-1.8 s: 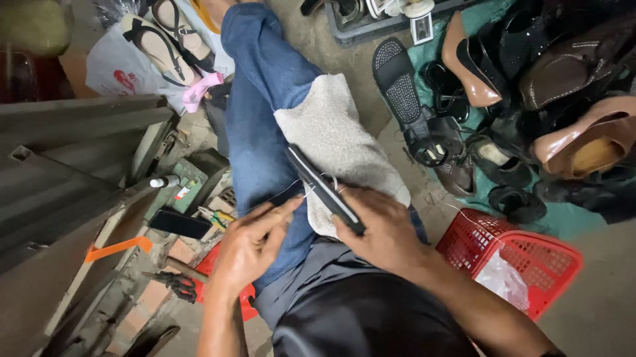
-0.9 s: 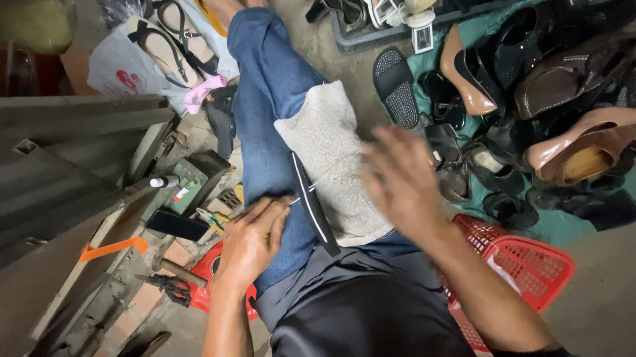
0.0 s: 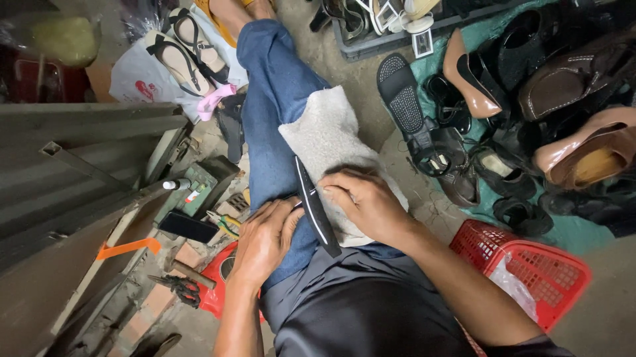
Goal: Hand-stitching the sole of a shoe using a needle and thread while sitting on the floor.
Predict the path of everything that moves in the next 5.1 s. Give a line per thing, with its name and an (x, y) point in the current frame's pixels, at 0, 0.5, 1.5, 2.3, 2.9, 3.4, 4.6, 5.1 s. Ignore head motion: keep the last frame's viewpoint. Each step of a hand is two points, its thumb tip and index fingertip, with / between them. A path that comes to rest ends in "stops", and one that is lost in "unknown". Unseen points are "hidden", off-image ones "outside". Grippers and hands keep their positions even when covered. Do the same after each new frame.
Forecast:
black shoe sole with white edge stripe: (316, 205) (316, 206) (313, 211) (325, 196) (328, 188) stops
stitching awl needle: (298, 203) (299, 205) (250, 251) (299, 233) (308, 195) (204, 288) (312, 216) (322, 215)
white thread: (318, 188) (319, 194) (287, 216) (277, 202) (311, 186) (278, 223) (308, 191) (336, 187)
left hand: (302, 207)/(301, 205) (303, 209)/(303, 203) (276, 250)/(254, 260) (320, 228)/(322, 223) (312, 186)/(313, 186) (210, 294)/(215, 286) (316, 223)/(325, 207) (324, 224)/(330, 204)
right hand: (326, 189)/(317, 184) (335, 219)/(331, 224) (339, 210)/(338, 205) (327, 220)/(337, 193) (333, 208)/(354, 213) (342, 208)/(350, 207) (364, 200)/(372, 212) (352, 229)/(350, 178)

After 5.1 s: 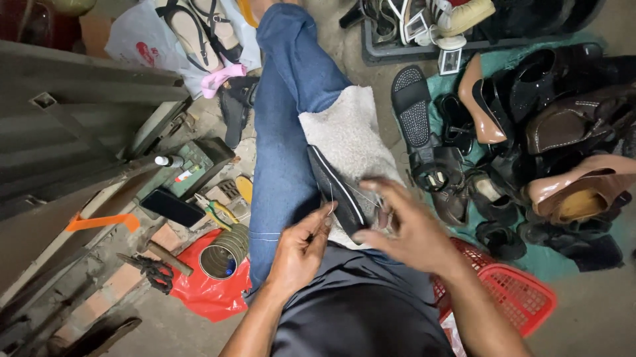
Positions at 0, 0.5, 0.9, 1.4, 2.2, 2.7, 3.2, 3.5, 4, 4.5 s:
black shoe sole with white edge stripe: (338, 194) (343, 188) (350, 183) (349, 183) (340, 187) (330, 196) (333, 198) (332, 199) (318, 203) (320, 202)
stitching awl needle: (326, 217) (329, 217) (335, 186) (341, 182) (319, 192) (313, 196) (314, 198) (316, 198) (245, 241) (273, 225)
white thread: (346, 190) (330, 202) (339, 180) (344, 177) (314, 220) (337, 187) (337, 194) (336, 188) (286, 212) (299, 205)
left hand: (327, 227)/(335, 207) (334, 227)/(345, 204) (327, 209)/(334, 187) (332, 207)/(345, 187) (303, 208)/(324, 196) (302, 207)/(315, 201) (321, 202)/(318, 199) (326, 209)/(318, 199) (272, 241)/(246, 244) (290, 218)/(286, 213)
right hand: (359, 235)/(363, 183) (346, 215)/(378, 226) (365, 193)/(365, 197) (365, 193)/(369, 201) (344, 207)/(352, 202) (382, 188)/(386, 191) (353, 217)/(342, 219) (348, 190)/(336, 182) (353, 208)/(345, 194) (361, 253)/(362, 249)

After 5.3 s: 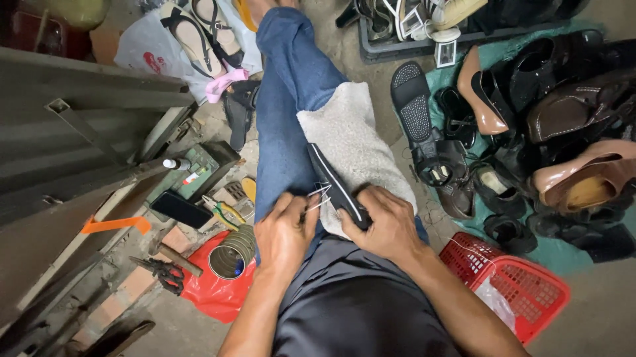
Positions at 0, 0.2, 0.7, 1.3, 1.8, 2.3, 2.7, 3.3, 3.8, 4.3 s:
black shoe sole with white edge stripe: (338, 185) (339, 186) (338, 181) (331, 182) (326, 185) (328, 186) (330, 187) (334, 184) (345, 172) (348, 171)
stitching awl needle: (312, 207) (318, 192) (196, 283) (237, 242) (313, 202) (317, 201) (317, 202) (324, 206) (338, 175) (339, 171)
white thread: (320, 194) (323, 183) (272, 221) (287, 204) (350, 175) (335, 179) (347, 182) (269, 221) (296, 192) (293, 195)
left hand: (318, 197)/(308, 214) (325, 191)/(325, 191) (204, 290)/(208, 281) (238, 233)/(229, 217) (318, 209)/(323, 195) (318, 207)/(322, 197) (320, 207)/(326, 198) (324, 204)/(331, 194) (330, 199)/(337, 174) (328, 195)/(343, 175)
right hand: (338, 206)/(359, 214) (339, 205)/(363, 213) (346, 204)/(358, 199) (341, 204)/(354, 200) (382, 181)/(395, 183) (339, 180)/(341, 175) (343, 215)/(342, 179) (328, 219)/(357, 215) (363, 179)/(363, 184) (363, 180)/(364, 185)

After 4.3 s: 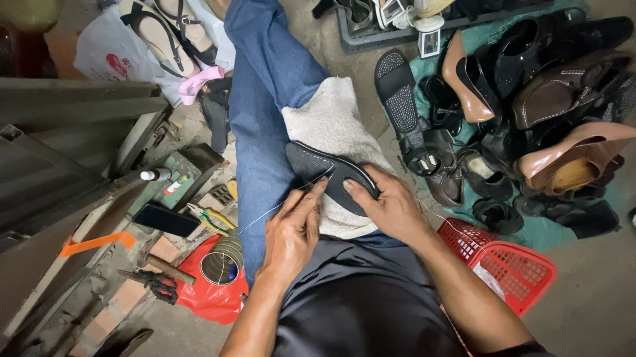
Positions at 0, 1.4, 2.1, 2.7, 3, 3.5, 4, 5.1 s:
black shoe sole with white edge stripe: (333, 176) (310, 198) (311, 201) (297, 206) (301, 206) (311, 199) (314, 189) (321, 182)
stitching awl needle: (324, 178) (293, 200) (298, 202) (237, 247) (271, 228) (292, 218) (298, 206) (182, 322)
white thread: (278, 205) (333, 176) (314, 192) (270, 214) (279, 213) (256, 220) (302, 199) (277, 219)
left hand: (314, 203)/(328, 181) (286, 208)/(299, 200) (301, 206)/(299, 212) (264, 241)/(240, 259) (283, 228)/(274, 243) (307, 215)/(310, 217) (302, 203)/(295, 217) (191, 323)/(191, 333)
right hand: (349, 185)/(351, 189) (362, 172)/(372, 173) (331, 192)/(316, 189) (326, 215)/(326, 198) (335, 232)/(342, 245) (311, 224)/(315, 190) (325, 211)/(327, 190) (337, 199)/(336, 176)

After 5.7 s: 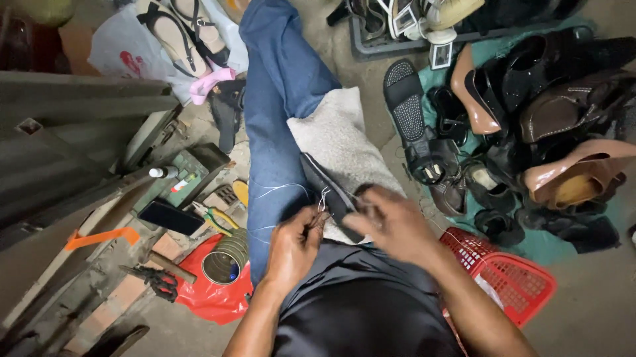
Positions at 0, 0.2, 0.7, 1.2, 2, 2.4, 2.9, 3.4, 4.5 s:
black shoe sole with white edge stripe: (331, 195) (339, 199) (339, 196) (342, 192) (352, 187) (351, 186) (347, 189) (333, 198) (301, 190)
stitching awl needle: (317, 216) (325, 219) (325, 220) (333, 220) (343, 193) (345, 192) (337, 196) (322, 203) hidden
white thread: (322, 199) (370, 180) (293, 189) (289, 188) (313, 185) (313, 185) (313, 185) (313, 185) (249, 197)
left hand: (323, 225)/(329, 220) (331, 225)/(337, 215) (326, 231)/(335, 213) (333, 230)/(345, 215) (338, 213)/(349, 195) (339, 210)/(352, 193) (321, 215)/(341, 198) (311, 216)/(333, 206) (285, 196)/(285, 194)
right hand: (349, 218)/(360, 210) (436, 156)/(437, 178) (338, 224)/(345, 190) (348, 211)/(368, 217) (370, 195)/(371, 199) (369, 194)/(371, 201) (358, 203)/(368, 204) (335, 221)/(347, 209) (324, 179)/(318, 152)

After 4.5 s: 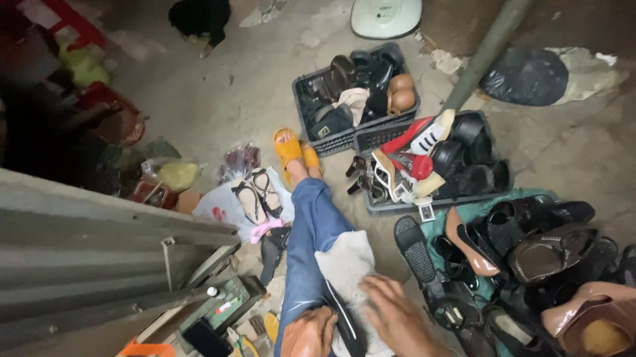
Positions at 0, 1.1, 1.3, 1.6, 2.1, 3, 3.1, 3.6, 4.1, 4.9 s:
black shoe sole with white edge stripe: (344, 319) (350, 320) (356, 316) (366, 318) (371, 320) (373, 315) (373, 314) (380, 314) (380, 316) (368, 322)
stitching awl needle: hidden hidden hidden (334, 329) (356, 334) (367, 320) (362, 323) outside (344, 347) (358, 345)
white thread: (308, 301) (333, 315) (335, 332) (343, 301) (340, 299) (357, 299) (361, 305) outside (358, 310) (362, 310)
left hand: (330, 323)/(330, 321) (349, 342)/(322, 332) (334, 330)/(310, 326) (345, 333)/(331, 347) (362, 342)/(358, 327) (361, 316)/(364, 315) (363, 327)/(360, 324) outside (352, 346)/(346, 316) (363, 350)/(368, 335)
right hand: (364, 310)/(360, 286) (385, 331)/(376, 306) (399, 337)/(389, 326) (413, 356)/(404, 355) outside/(378, 311) (376, 333)/(404, 354) (378, 332)/(405, 353) (397, 332)/(408, 335) (388, 329)/(406, 346) (382, 323)/(379, 312)

